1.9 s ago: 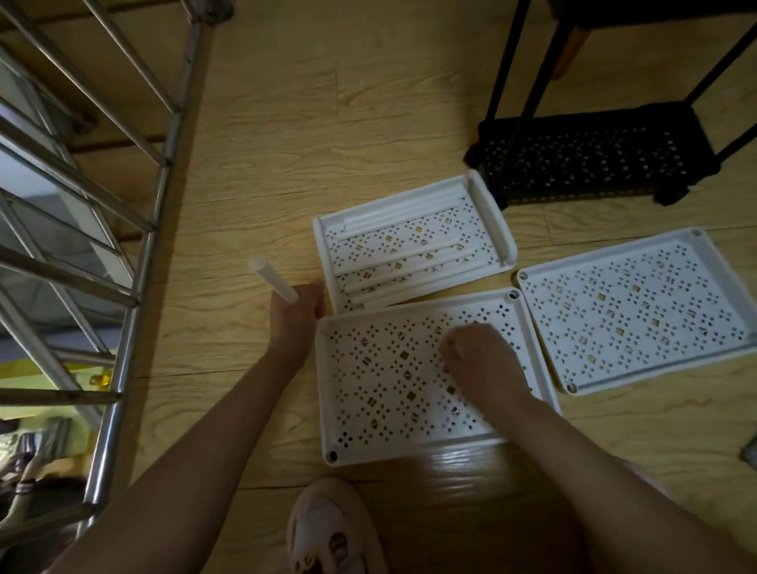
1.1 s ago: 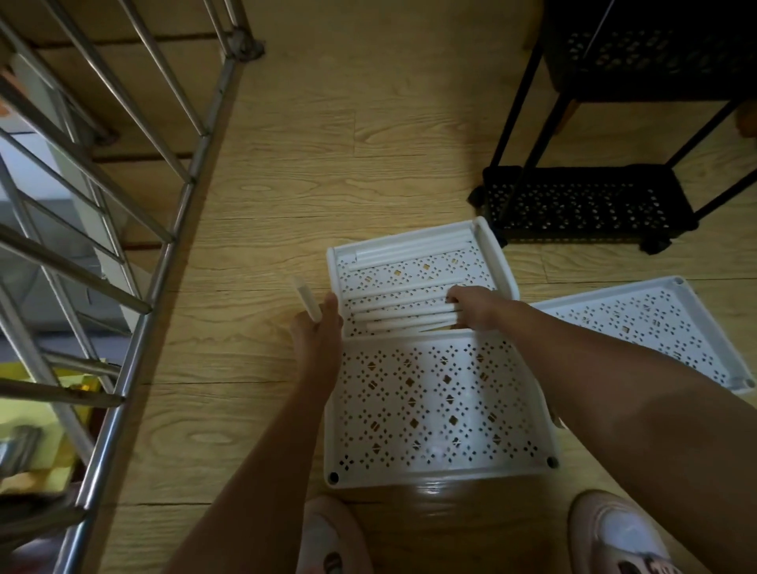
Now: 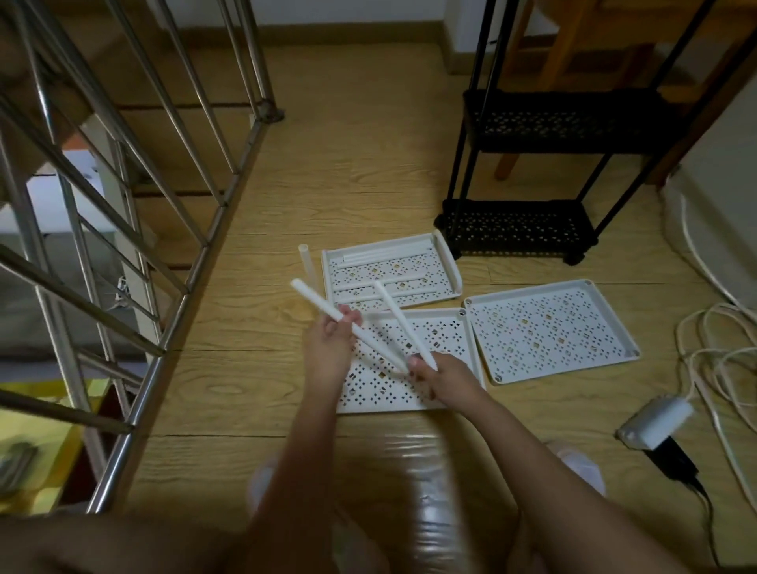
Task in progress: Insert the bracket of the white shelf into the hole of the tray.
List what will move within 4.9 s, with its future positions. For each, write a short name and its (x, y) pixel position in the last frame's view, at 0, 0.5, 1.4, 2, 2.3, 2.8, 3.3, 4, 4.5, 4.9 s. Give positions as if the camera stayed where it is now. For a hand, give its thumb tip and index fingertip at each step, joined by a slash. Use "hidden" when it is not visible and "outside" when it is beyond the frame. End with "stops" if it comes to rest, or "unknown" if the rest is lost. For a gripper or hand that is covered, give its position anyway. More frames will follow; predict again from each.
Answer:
white perforated tray with black wheels: (405, 361) (396, 361) (388, 356) (387, 355) (389, 357) (389, 357) (392, 353) (389, 346) stops
white plastic rod: (349, 324) (269, 381) (283, 393) (276, 371) (286, 378) (287, 376) (295, 387) (299, 388) (294, 374) (288, 372)
white plastic rod: (406, 325) (421, 381) (415, 377) (413, 371) (413, 377) (415, 379) (417, 371) (412, 372) (448, 323) (526, 332)
left hand: (355, 316)/(358, 311) (255, 348)/(269, 368) (290, 362)/(313, 384) (283, 344)/(293, 366) (290, 349)/(305, 369) (310, 372)/(316, 385) (297, 363)/(307, 383) (312, 367)/(322, 382) (324, 367)/(319, 384) (355, 385)/(352, 390)
right hand: (409, 356)/(410, 371) (437, 408)/(450, 406) (426, 405)/(440, 405) (426, 402)/(440, 401) (427, 405)/(440, 405) (432, 404)/(439, 402) (434, 392)/(440, 387) (430, 385)/(437, 381) (447, 350)/(445, 364) (484, 346)/(481, 352)

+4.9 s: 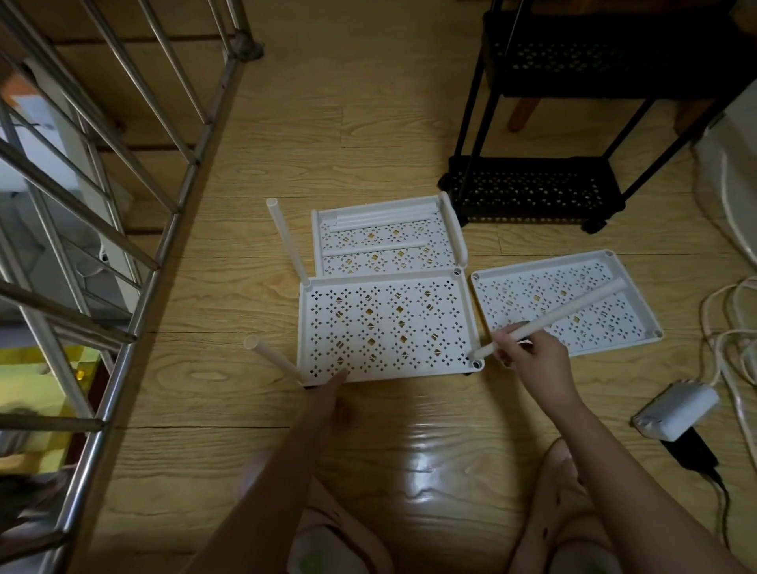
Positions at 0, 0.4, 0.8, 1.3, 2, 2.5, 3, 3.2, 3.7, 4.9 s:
white perforated tray with black wheels: (388, 327) (387, 327) (385, 325) (377, 318) (401, 274) (341, 185) (366, 243) (381, 245) (418, 398) (303, 233)
white plastic rod: (287, 240) (287, 240) (287, 240) (294, 209) (450, 177) (462, 216) (421, 312) (471, 301) (639, 263) (430, 281)
white plastic rod: (276, 360) (276, 360) (276, 360) (263, 276) (401, 76) (477, 63) (491, 183) (523, 174) (497, 131) (347, 161)
white plastic rod: (548, 320) (533, 334) (513, 341) (514, 265) (635, 244) (559, 267) (588, 308) (537, 330) (628, 163) (471, 71)
left hand: (350, 374)/(347, 378) (363, 373)/(356, 372) (362, 374)/(356, 368) (352, 352)/(354, 360) (454, 330)/(462, 363) (380, 257)/(340, 210) (376, 294)/(347, 195) (384, 308)/(359, 204) (392, 313)/(332, 210) (332, 291)/(324, 341)
right hand: (497, 335)/(494, 341) (489, 354)/(489, 350) (476, 350)/(477, 355) (479, 371)/(474, 350) (464, 353)/(454, 337) (368, 260)/(360, 252) (387, 270)/(464, 306) (390, 265)/(487, 343) (454, 246)/(443, 283) (295, 101)/(332, 102)

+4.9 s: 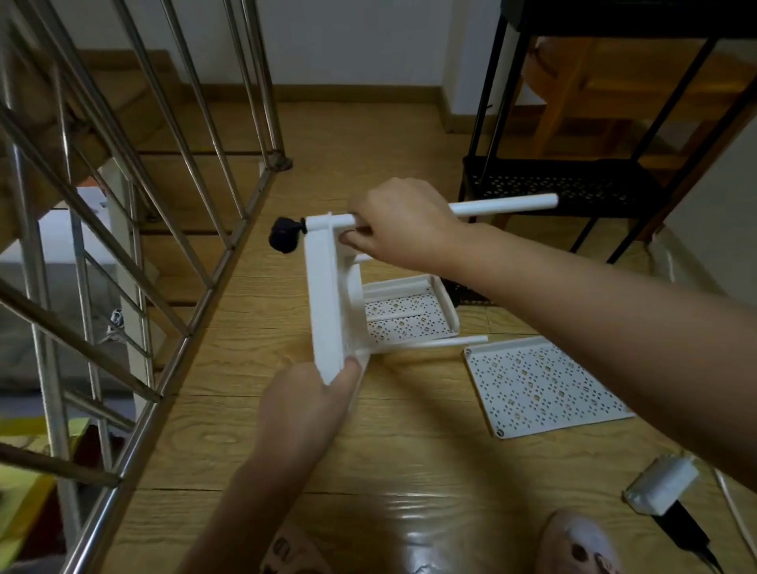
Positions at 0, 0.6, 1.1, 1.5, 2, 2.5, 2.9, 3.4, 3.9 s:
white perforated tray with black wheels: (336, 308) (266, 279) (282, 287) (297, 294) (317, 303) (327, 328) (348, 339) (368, 355) (352, 388)
white plastic rod: (426, 344) (379, 347) (406, 345) (432, 344) (469, 342) (413, 418) (404, 437) (437, 508) (464, 514)
white plastic rod: (364, 257) (358, 279) (374, 279) (390, 279) (412, 280) (409, 324) (421, 338) (403, 370) (388, 399)
white plastic rod: (450, 212) (321, 174) (332, 173) (343, 172) (359, 171) (415, 224) (436, 236) (492, 271) (444, 252)
white plastic rod: hidden hidden (372, 349) (380, 303) (369, 318) (407, 363) (463, 369) (467, 366) (471, 363)
left hand: (354, 350)/(345, 389) (245, 258)/(226, 285) unknown
right hand: (339, 225)/(361, 225) (422, 321)/(417, 314) (398, 351)/(396, 347) (400, 316)/(396, 318) (364, 322)/(355, 309) (398, 365)/(417, 365) (390, 383)/(405, 385) (347, 383)/(390, 432) (370, 368)/(420, 377)

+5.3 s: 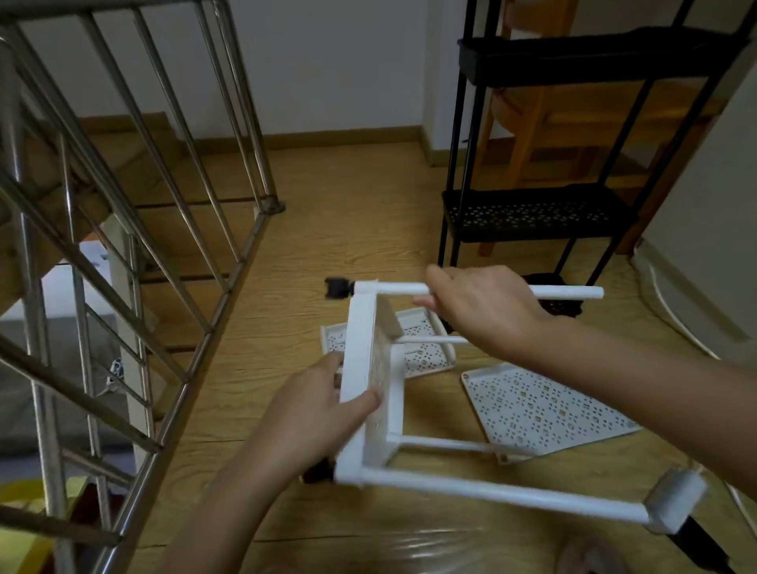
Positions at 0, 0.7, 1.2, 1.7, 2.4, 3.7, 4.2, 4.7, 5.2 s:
white perforated tray with black wheels: (371, 381) (324, 444) (312, 478) (327, 438) (307, 426) (295, 449) (325, 481) (333, 482) (347, 476)
white perforated tray: (546, 406) (546, 406) (546, 406) (551, 402) (499, 370) (485, 463) (518, 456) (528, 453) (549, 449)
white plastic rod: (461, 446) (380, 561) (409, 522) (421, 491) hidden (396, 512) (440, 521) (462, 521) (476, 540)
white plastic rod: (432, 340) (412, 468) (408, 416) (418, 400) (415, 397) (394, 413) (443, 410) (469, 398) (471, 413)
white plastic rod: (485, 290) (403, 364) (401, 374) (380, 350) (369, 349) (363, 366) (383, 369) (396, 363) (412, 351)
white plastic rod: (503, 494) (433, 536) (389, 562) (398, 507) (416, 492) (381, 536) hidden hidden hidden
left hand: (379, 381)/(366, 374) (344, 370)/(334, 369) (370, 367)/(355, 331) (415, 346)/(417, 339) (446, 352)/(443, 319) (437, 371)/(411, 376) (461, 360)/(437, 359) (495, 357)/(458, 351) (509, 339)/(474, 348)
right hand: (411, 291)/(439, 290) (366, 363)/(401, 374) (417, 385)/(446, 387) (481, 405)/(492, 400) (503, 364)/(529, 373) (435, 376)/(439, 376) (455, 365)/(468, 369) (488, 349)/(503, 360) (500, 335)/(517, 346)

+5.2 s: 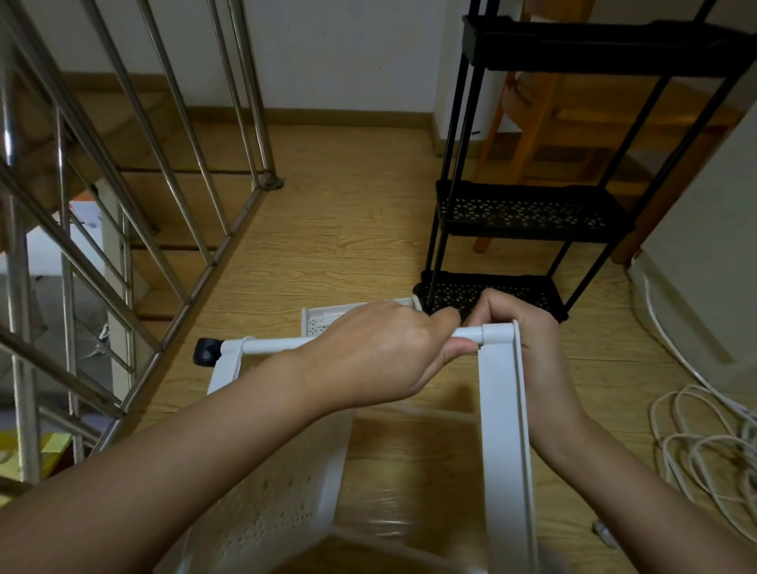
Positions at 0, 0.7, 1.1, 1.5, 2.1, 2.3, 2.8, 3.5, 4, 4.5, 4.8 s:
white perforated tray with black wheels: (270, 467) (281, 477) (298, 393) (319, 475) (290, 463) (307, 469) (301, 479) (282, 483) (294, 445) (256, 498) (245, 490)
white perforated tray: (506, 456) (483, 433) (522, 389) (460, 352) (433, 350) (459, 346) (480, 382) (475, 402) (506, 422) (491, 487) (467, 474)
white plastic rod: (396, 548) outside outside (467, 524) (428, 520) (463, 561) hidden hidden hidden hidden hidden
white plastic rod: (414, 413) (407, 475) (418, 457) (431, 438) (393, 437) (431, 438) (445, 472) (417, 495) (433, 466) (407, 558) (387, 545)
white plastic rod: (361, 341) (348, 341) (396, 293) (363, 298) (317, 304) (331, 292) (339, 295) (337, 298) (379, 270) (363, 319) (364, 315)
white plastic rod: hidden (359, 542) (381, 448) (343, 327) (327, 336) (324, 342) (304, 357) (298, 355) (340, 359) (319, 384) (315, 359)
left hand: (464, 338)/(427, 344) (441, 326)/(416, 342) (504, 493)/(505, 440) (405, 304)/(412, 306) (389, 297)/(388, 323) (400, 309)/(394, 327) (415, 320)/(413, 323) (439, 325)/(414, 323) (442, 348)/(403, 360) (439, 382)/(392, 384) (430, 363)/(386, 366)
right hand: (462, 334)/(477, 347) (439, 327)/(447, 337) (479, 283)/(480, 291) (448, 284)/(438, 290) (429, 379)/(432, 372) (432, 320)/(436, 341) (439, 296)/(434, 326) (444, 302)/(424, 326) (457, 266)/(438, 315) (456, 298)/(450, 336) (440, 284)/(440, 290)

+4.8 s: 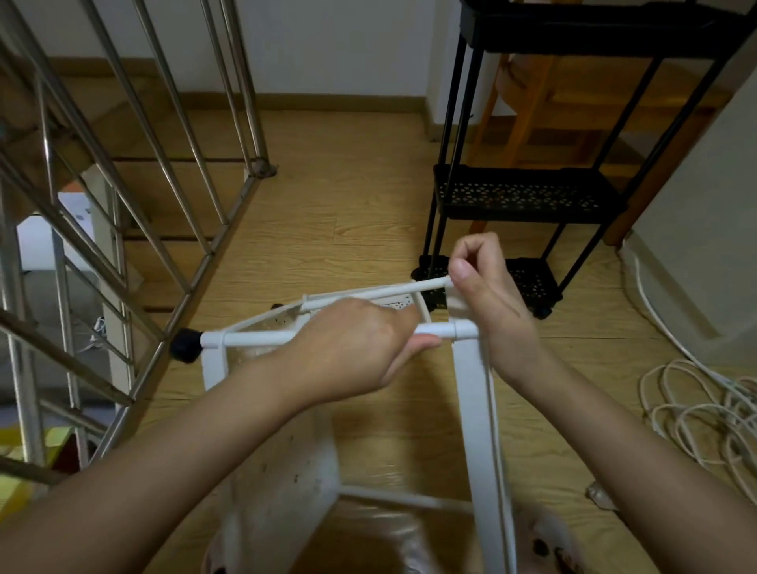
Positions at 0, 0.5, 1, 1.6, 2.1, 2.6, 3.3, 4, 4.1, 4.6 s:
white perforated tray with black wheels: (272, 456) (254, 376) (318, 373) (368, 376) (354, 429) (327, 380) (303, 355) (281, 358) (267, 375) (281, 398)
white perforated tray: (479, 432) (410, 278) (421, 249) (544, 289) (543, 342) (516, 340) (492, 378) (460, 386) (444, 387) (452, 327)
white plastic rod: hidden (363, 472) (377, 440) (408, 337) (405, 352) (379, 364) (352, 377) (342, 340) (329, 300) (310, 267)
white plastic rod: (406, 499) (381, 371) (441, 378) (504, 409) (509, 482) (454, 480) (404, 505) (360, 484) (340, 472) (373, 411)
white plastic rod: (376, 292) (360, 272) (347, 257) (462, 281) hidden hidden (417, 340) (385, 370) (381, 375) (404, 454)
white plastic rod: (331, 335) (266, 224) (295, 228) (399, 224) (407, 266) (391, 250) (395, 253) (391, 267) (401, 285) hidden
left hand: (440, 335)/(398, 340) (325, 188)/(312, 222) (407, 305)/(412, 302) (457, 295)/(445, 347) (481, 319)/(482, 343) (480, 338)/(458, 355) (466, 379)/(426, 368) (447, 352)/(415, 346) (427, 306)/(402, 310) (450, 324)/(425, 246)
right hand: (449, 261)/(448, 267) (437, 374)/(448, 374) (463, 309)/(476, 337) (525, 262)/(536, 293) (497, 273)/(493, 289) (483, 288)/(494, 299) (479, 323)/(479, 327) (450, 320)/(426, 334) (418, 348)/(406, 357) (450, 321)/(432, 322)

